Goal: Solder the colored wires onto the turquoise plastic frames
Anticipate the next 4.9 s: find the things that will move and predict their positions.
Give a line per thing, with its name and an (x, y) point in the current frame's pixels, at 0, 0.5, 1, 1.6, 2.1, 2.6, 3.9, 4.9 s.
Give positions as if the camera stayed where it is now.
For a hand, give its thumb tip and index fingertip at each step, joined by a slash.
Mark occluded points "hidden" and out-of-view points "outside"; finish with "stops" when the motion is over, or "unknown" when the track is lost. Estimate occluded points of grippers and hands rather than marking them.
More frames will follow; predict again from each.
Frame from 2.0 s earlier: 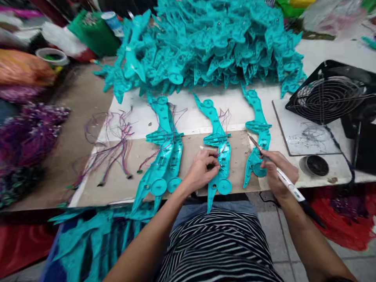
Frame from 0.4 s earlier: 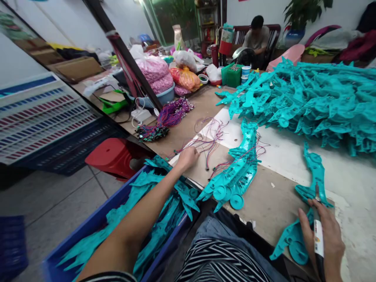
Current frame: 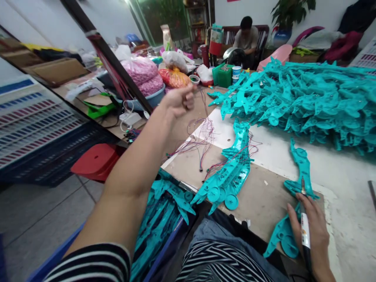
white soldering iron: (305, 226) (299, 227) (303, 227) (349, 239) outside outside (362, 265) outside
turquoise plastic frame: (301, 189) (301, 189) (301, 189) (301, 189) (301, 189) (301, 189) (265, 188) (266, 186)
red and blue wire set: (203, 114) (200, 107) (202, 90) (194, 99) (304, 129) (331, 194) (303, 178) (301, 180)
left hand: (197, 89)/(197, 93) (202, 54)/(202, 59) (200, 17)/(202, 23) (188, 27)/(179, 44) (343, 122)/(312, 120) (345, 200)/(325, 186) (286, 214)/(282, 215) (282, 216)/(281, 218)
right hand: (289, 207)/(298, 192) (286, 206)/(291, 192) (290, 207)/(292, 193) (332, 209)/(332, 195) (347, 181)/outside (361, 222)/(356, 202) (332, 236)/(324, 215) (316, 269)/(309, 258)

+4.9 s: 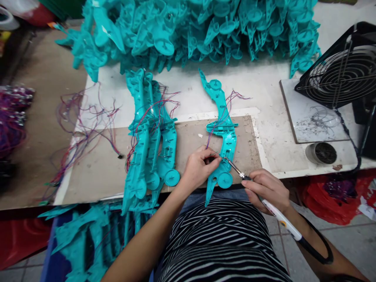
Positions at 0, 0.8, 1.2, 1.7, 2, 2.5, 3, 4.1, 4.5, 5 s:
white soldering iron: (270, 207) (276, 194) (239, 159) (253, 163) (282, 191) (279, 195) (275, 196) (291, 185) (297, 191) (241, 185)
turquoise plastic frame: (224, 131) (224, 130) (223, 128) (223, 129) (224, 130) (224, 131) (224, 131) (223, 131) (216, 134) (138, 129)
red and blue wire set: (224, 114) (223, 113) (223, 111) (225, 111) (226, 109) (227, 109) (226, 109) (228, 107) (222, 115) (142, 115)
left hand: (220, 159)/(220, 161) (219, 159)/(220, 161) (219, 158)/(219, 160) (225, 148)/(222, 152) (224, 150)/(223, 152) (224, 151)/(223, 153) (224, 151)/(224, 153) (229, 156)/(223, 143) (219, 179)/(209, 144) (128, 165)/(121, 141)
right hand: (248, 186)/(238, 185) (250, 182)/(244, 165) (219, 149)/(212, 138) (235, 150)/(231, 137) (255, 168)/(248, 167) (253, 172)/(246, 172) (252, 175)/(244, 174) (269, 164)/(264, 159) (273, 167)/(270, 163) (224, 168)/(217, 154)

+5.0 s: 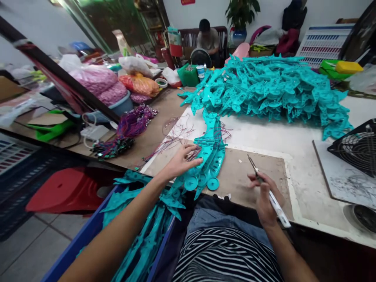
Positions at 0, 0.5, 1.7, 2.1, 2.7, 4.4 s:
white soldering iron: (273, 200) (243, 177) (157, 211) (182, 203) (286, 135) (303, 77)
turquoise plastic frame: (207, 144) (217, 146) hidden hidden hidden hidden
stack of turquoise plastic frames: (211, 154) (218, 156) (121, 210) (137, 207) (135, 169) (135, 169)
left hand: (203, 160)/(199, 147) (224, 156)/(222, 156) (134, 210)/(141, 211) (144, 220)/(151, 220) (177, 144)/(176, 142) (227, 100)/(220, 83)
right hand: (261, 182)/(257, 173) (230, 166)/(240, 161) (149, 211)/(140, 205) (166, 205)/(160, 193) (272, 122)/(271, 120) (284, 81)/(285, 72)

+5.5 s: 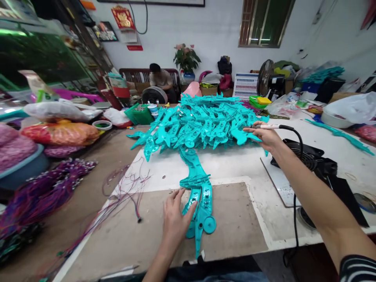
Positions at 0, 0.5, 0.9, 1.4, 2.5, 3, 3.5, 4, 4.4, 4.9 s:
white soldering iron: (269, 127) (261, 135) (262, 138) (263, 138) (239, 119) (332, 227) (299, 250) (244, 216) (215, 202) (227, 221)
turquoise plastic frame: (193, 183) (194, 183) (194, 183) (194, 183) (194, 183) (194, 183) (194, 183) (194, 182) (193, 184) (189, 189)
turquoise plastic frame: (204, 186) (204, 183) (204, 183) (204, 183) (204, 183) (204, 183) (204, 183) (204, 183) (207, 185) (210, 191)
turquoise plastic frame: hidden (238, 124) (237, 125) (239, 125) (230, 131) (230, 187) (229, 192) (231, 187) stops
turquoise plastic frame: hidden hidden hidden hidden (243, 117) (275, 164) (263, 193) (256, 182) stops
left hand: (195, 199)/(187, 189) (227, 119)/(230, 116) (228, 117)/(231, 117) (228, 77)/(225, 71) (236, 126)/(238, 130) (238, 220)/(244, 211) (232, 217)/(241, 213) (192, 210)/(188, 197) (181, 216)/(186, 203) (165, 212)/(158, 202)
right hand: (252, 133)/(254, 124) (246, 135)/(250, 129) (245, 136)/(249, 131) (247, 136)/(251, 132) (239, 116)/(237, 111) (297, 202)/(309, 193) (278, 227)/(285, 218) (231, 204)/(230, 192) (209, 201)/(207, 191) (213, 214)/(216, 203)

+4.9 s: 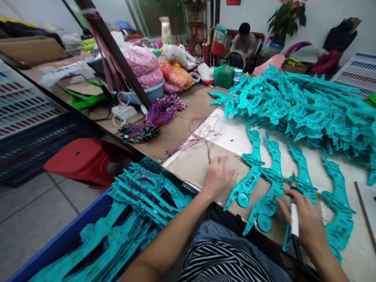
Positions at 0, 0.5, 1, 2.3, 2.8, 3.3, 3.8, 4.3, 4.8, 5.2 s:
white soldering iron: (294, 215) (297, 212) (294, 214) (339, 198) (312, 184) (312, 194) (297, 225) (291, 224) (294, 226) (300, 228)
red and blue wire set: (206, 143) (203, 133) (206, 101) (284, 154) (264, 170) (258, 156) (261, 148) stops
left hand: (232, 168)/(227, 157) (206, 136)/(203, 136) (214, 78)/(215, 78) (278, 146)/(271, 142) (252, 178)/(242, 178) (255, 174)/(250, 176) (252, 176)/(251, 177) stops
right hand: (280, 199)/(284, 191) (282, 199)/(285, 192) (281, 199)/(284, 191) (294, 173)/(299, 166) (285, 169)/(284, 165) (287, 170)/(278, 162) (274, 199)/(270, 191) (270, 199)/(265, 191) (273, 200)/(268, 191) (276, 200)/(272, 191)

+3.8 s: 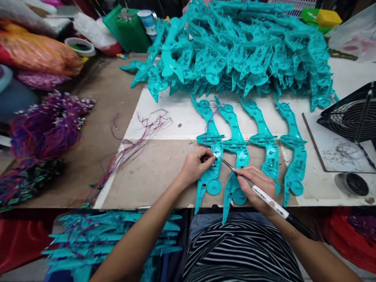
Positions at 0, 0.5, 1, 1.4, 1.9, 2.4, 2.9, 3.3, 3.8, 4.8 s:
white soldering iron: (264, 197) (259, 198) (262, 199) (267, 199) (268, 200) (353, 197) outside outside (352, 177) (262, 219)
turquoise plastic frame: (211, 141) (211, 142) (211, 141) (212, 141) (211, 142) (203, 145) (205, 147) stops
red and blue wire set: (210, 123) (210, 123) (210, 124) (211, 123) (211, 123) (213, 127) (214, 126) (210, 129) (204, 133) (203, 137)
right hand: (239, 177)/(232, 172) (236, 179)/(227, 174) (238, 179)/(230, 174) (240, 178)/(233, 172) (241, 178)/(233, 172) (330, 167)/(322, 160) (362, 149)/(355, 147) (360, 145)/(352, 145) unknown

